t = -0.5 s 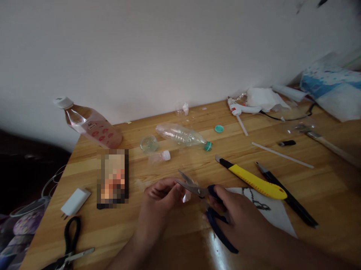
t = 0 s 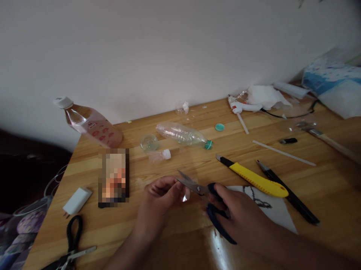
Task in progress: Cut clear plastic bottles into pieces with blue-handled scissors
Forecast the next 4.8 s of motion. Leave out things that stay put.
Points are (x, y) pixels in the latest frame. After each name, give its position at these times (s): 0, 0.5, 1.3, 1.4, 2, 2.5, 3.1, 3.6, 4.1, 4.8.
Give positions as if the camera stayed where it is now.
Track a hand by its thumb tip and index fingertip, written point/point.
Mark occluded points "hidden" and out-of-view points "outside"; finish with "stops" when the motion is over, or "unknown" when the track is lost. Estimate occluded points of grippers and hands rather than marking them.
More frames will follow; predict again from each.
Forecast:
blue-handled scissors: (205, 191) (204, 193) (204, 194) (204, 194) (203, 195) (202, 195) (203, 196) (203, 204) stops
small clear plastic piece: (184, 193) (185, 194) (183, 195) (183, 195) (182, 195) (168, 178) (168, 179) (177, 189) (176, 187) (180, 189)
left hand: (182, 183)/(185, 193) (185, 185)/(189, 194) (187, 187)/(190, 197) (186, 188)/(189, 198) (184, 189)/(186, 199) (169, 174)/(169, 173) (162, 173)/(156, 162) (171, 185)/(167, 185) (177, 190)/(169, 187) (182, 190)/(172, 189)
right hand: (208, 207)/(214, 207) (207, 209)/(213, 205) (209, 209)/(212, 205) (209, 209)/(212, 205) (209, 210)/(213, 206) (209, 214)/(212, 209) (207, 221)/(211, 217) (209, 227)/(210, 222) (209, 221)/(210, 220) (215, 222)/(212, 218)

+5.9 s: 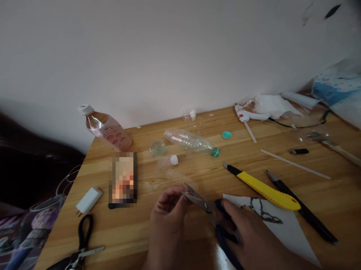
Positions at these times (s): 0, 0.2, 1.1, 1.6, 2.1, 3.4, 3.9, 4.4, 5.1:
right hand: (223, 229)/(217, 222) (223, 229)/(218, 223) (221, 228)/(219, 224) (221, 228)/(221, 225) (225, 227)/(223, 223) (222, 222)/(221, 221) unknown

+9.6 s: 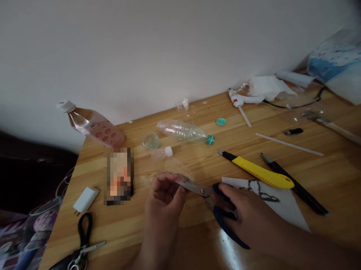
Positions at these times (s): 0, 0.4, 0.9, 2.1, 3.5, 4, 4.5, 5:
left hand: (185, 184)/(177, 181) (188, 183)/(179, 181) (187, 181)/(180, 180) (183, 179)/(182, 182) (189, 184)/(186, 185) stops

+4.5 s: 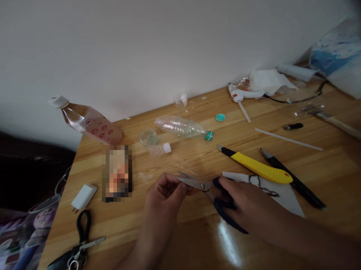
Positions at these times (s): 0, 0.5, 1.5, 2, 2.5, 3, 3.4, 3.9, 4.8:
left hand: (188, 181)/(184, 185) (188, 180)/(185, 184) (183, 177)/(184, 178) (183, 177)/(185, 179) (185, 177)/(186, 180) (184, 177)/(184, 180) (184, 178)/(183, 182) (180, 176)/(185, 184) (183, 180)/(186, 184)
right hand: (220, 199)/(221, 198) (219, 199)/(220, 199) (220, 200)/(224, 200) (220, 199)/(223, 201) (220, 200)/(222, 200) (218, 198)/(221, 200) (219, 202)/(222, 205) (219, 202)/(221, 206) (225, 205)/(222, 204)

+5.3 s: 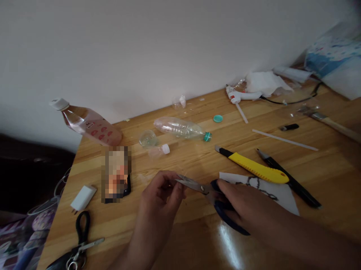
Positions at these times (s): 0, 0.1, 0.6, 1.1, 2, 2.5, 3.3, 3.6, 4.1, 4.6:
left hand: (181, 181)/(182, 185) (181, 181)/(182, 184) (182, 180)/(186, 186) (183, 180)/(184, 187) (182, 182)/(184, 190) (182, 181)/(184, 190) (181, 179)/(186, 192) (181, 179)/(187, 191) (180, 179)/(185, 197) (180, 178)/(186, 196)
right hand: (222, 205)/(218, 202) (222, 205)/(217, 202) (221, 204)/(219, 202) (220, 204)/(222, 203) stops

